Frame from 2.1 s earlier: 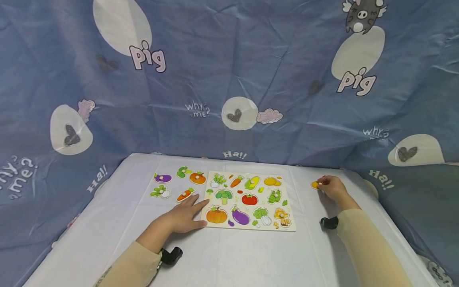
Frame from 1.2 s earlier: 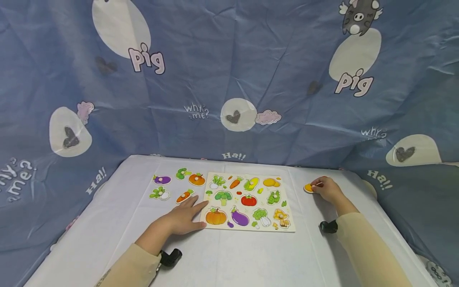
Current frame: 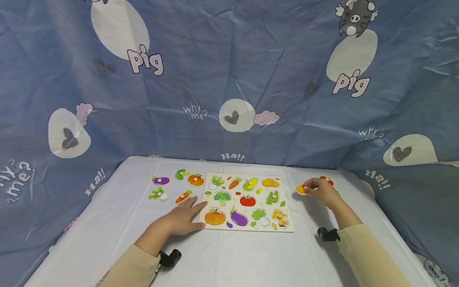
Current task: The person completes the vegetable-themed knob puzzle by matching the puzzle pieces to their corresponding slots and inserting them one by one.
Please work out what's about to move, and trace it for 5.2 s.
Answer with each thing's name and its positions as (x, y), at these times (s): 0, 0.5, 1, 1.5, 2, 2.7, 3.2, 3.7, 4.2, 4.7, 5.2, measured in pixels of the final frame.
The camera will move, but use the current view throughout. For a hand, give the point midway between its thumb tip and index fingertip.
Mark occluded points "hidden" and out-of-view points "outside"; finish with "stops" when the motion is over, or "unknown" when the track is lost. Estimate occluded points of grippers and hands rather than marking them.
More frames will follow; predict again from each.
yellow-orange potato puzzle piece: (303, 190) (294, 185) (282, 181) (275, 181) (271, 181) stops
right hand: (298, 189) (289, 185) (279, 181) (271, 179) (266, 180) (264, 182) (264, 183) (265, 182) (272, 180) (281, 181) (292, 184)

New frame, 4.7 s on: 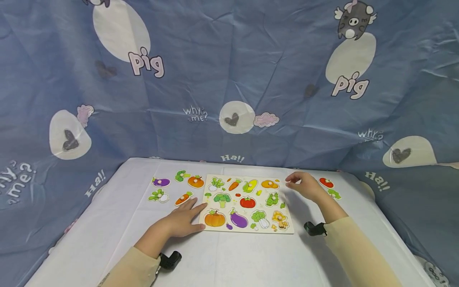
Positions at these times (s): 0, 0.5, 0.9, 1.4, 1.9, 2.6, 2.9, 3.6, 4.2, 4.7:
green and white cabbage puzzle piece: (334, 194) (334, 194) (334, 194) (334, 194) (334, 194) (334, 194) (334, 194) (331, 195) (330, 196) (325, 199)
right hand: (281, 183) (292, 186) (303, 186) (317, 188) (327, 192) (329, 194) (329, 194) (328, 196) (327, 197) (322, 200)

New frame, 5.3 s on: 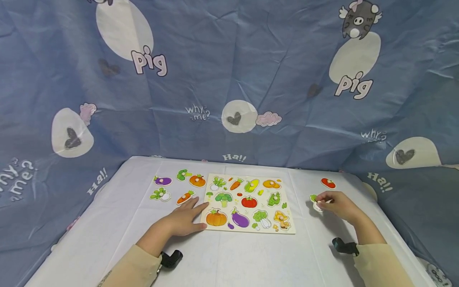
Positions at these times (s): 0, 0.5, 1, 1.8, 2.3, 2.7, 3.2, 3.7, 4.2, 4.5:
green and white cabbage puzzle piece: (317, 203) (305, 205) (292, 207) (271, 215) (266, 218) (264, 218) stops
right hand: (311, 203) (300, 205) (288, 208) (266, 216) (262, 219) (260, 219) (258, 219) (257, 220) (259, 218) (264, 214)

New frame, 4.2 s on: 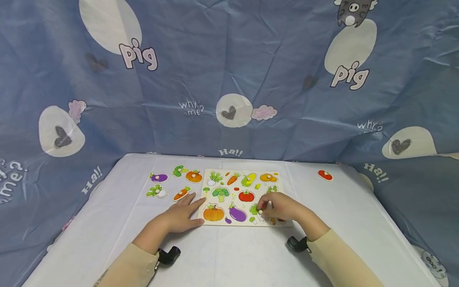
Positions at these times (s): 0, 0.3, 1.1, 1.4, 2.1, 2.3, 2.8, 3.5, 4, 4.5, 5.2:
red tomato puzzle piece: (325, 175) (325, 175) (325, 175) (325, 175) (325, 175) (325, 175) (325, 175) (324, 175) (320, 180) (318, 184) (314, 189)
right hand: (256, 213) (261, 208) (290, 194) (303, 186) (322, 171) (323, 169) (323, 172) (319, 175) (316, 180) (314, 184) (308, 187)

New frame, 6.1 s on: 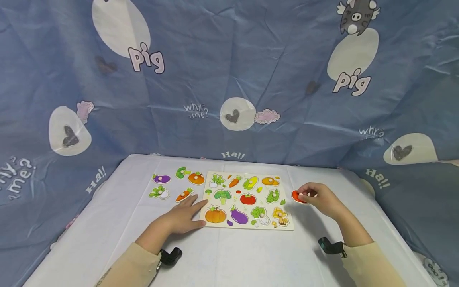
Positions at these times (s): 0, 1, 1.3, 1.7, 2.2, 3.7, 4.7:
red tomato puzzle piece: (300, 197) (265, 196) (258, 196) (250, 197) stops
right hand: (294, 196) (259, 195) (252, 195) (245, 195) (241, 197) (243, 197) (260, 197)

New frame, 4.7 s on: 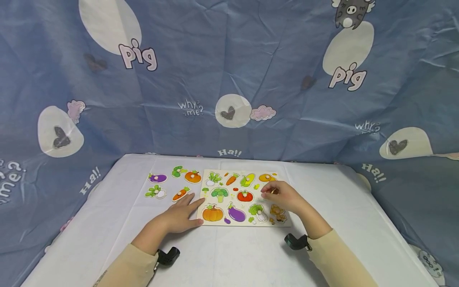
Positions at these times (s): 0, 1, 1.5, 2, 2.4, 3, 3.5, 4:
right hand: (257, 194) (283, 204) (281, 210) stops

